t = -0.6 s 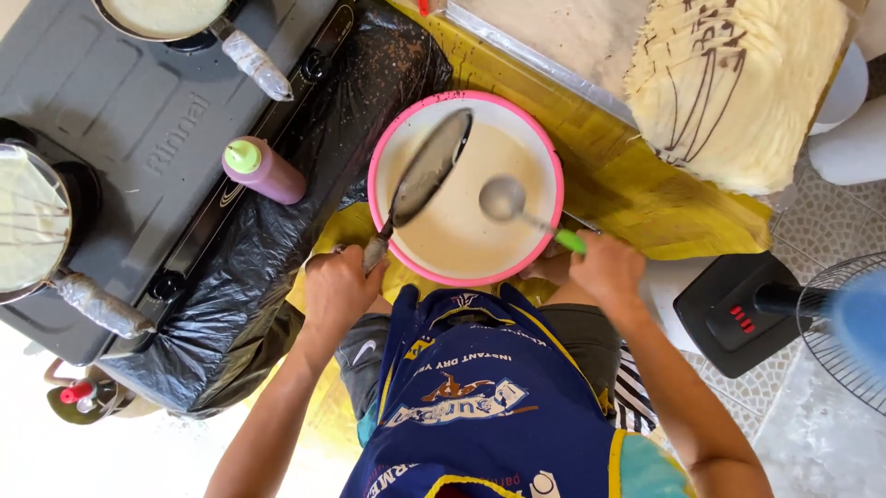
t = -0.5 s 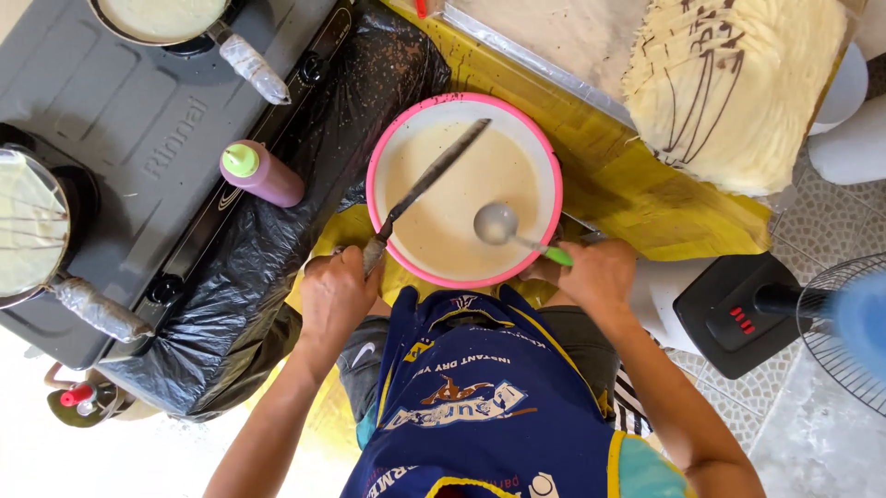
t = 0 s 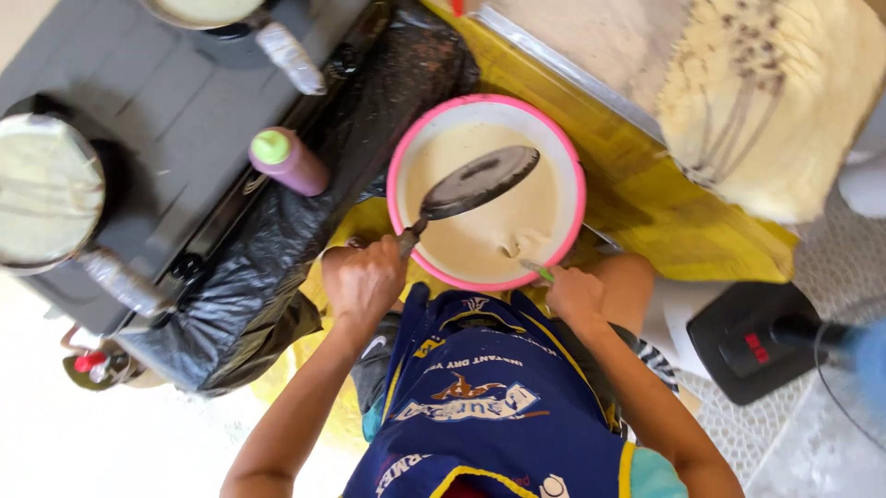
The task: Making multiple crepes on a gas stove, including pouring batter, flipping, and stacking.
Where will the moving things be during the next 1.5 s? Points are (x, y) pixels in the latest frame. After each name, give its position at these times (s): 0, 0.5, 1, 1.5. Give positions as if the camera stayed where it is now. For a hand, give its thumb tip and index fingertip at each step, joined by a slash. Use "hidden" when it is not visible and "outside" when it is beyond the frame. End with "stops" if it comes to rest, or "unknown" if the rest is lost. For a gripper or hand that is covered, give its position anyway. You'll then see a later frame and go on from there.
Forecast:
small black batter-coated crepe pan: (478, 184) (467, 182) (423, 126) (12, 184)
black pan with drizzled crepe: (44, 194) (44, 194) (42, 183) (231, 41)
left hand: (405, 250)/(389, 262) (424, 274)/(407, 271) (372, 252)/(365, 258) (116, 248)/(145, 261)
right hand: (551, 285)/(550, 278) (383, 280)/(381, 273) (75, 263)/(98, 276) (377, 176)/(356, 187)

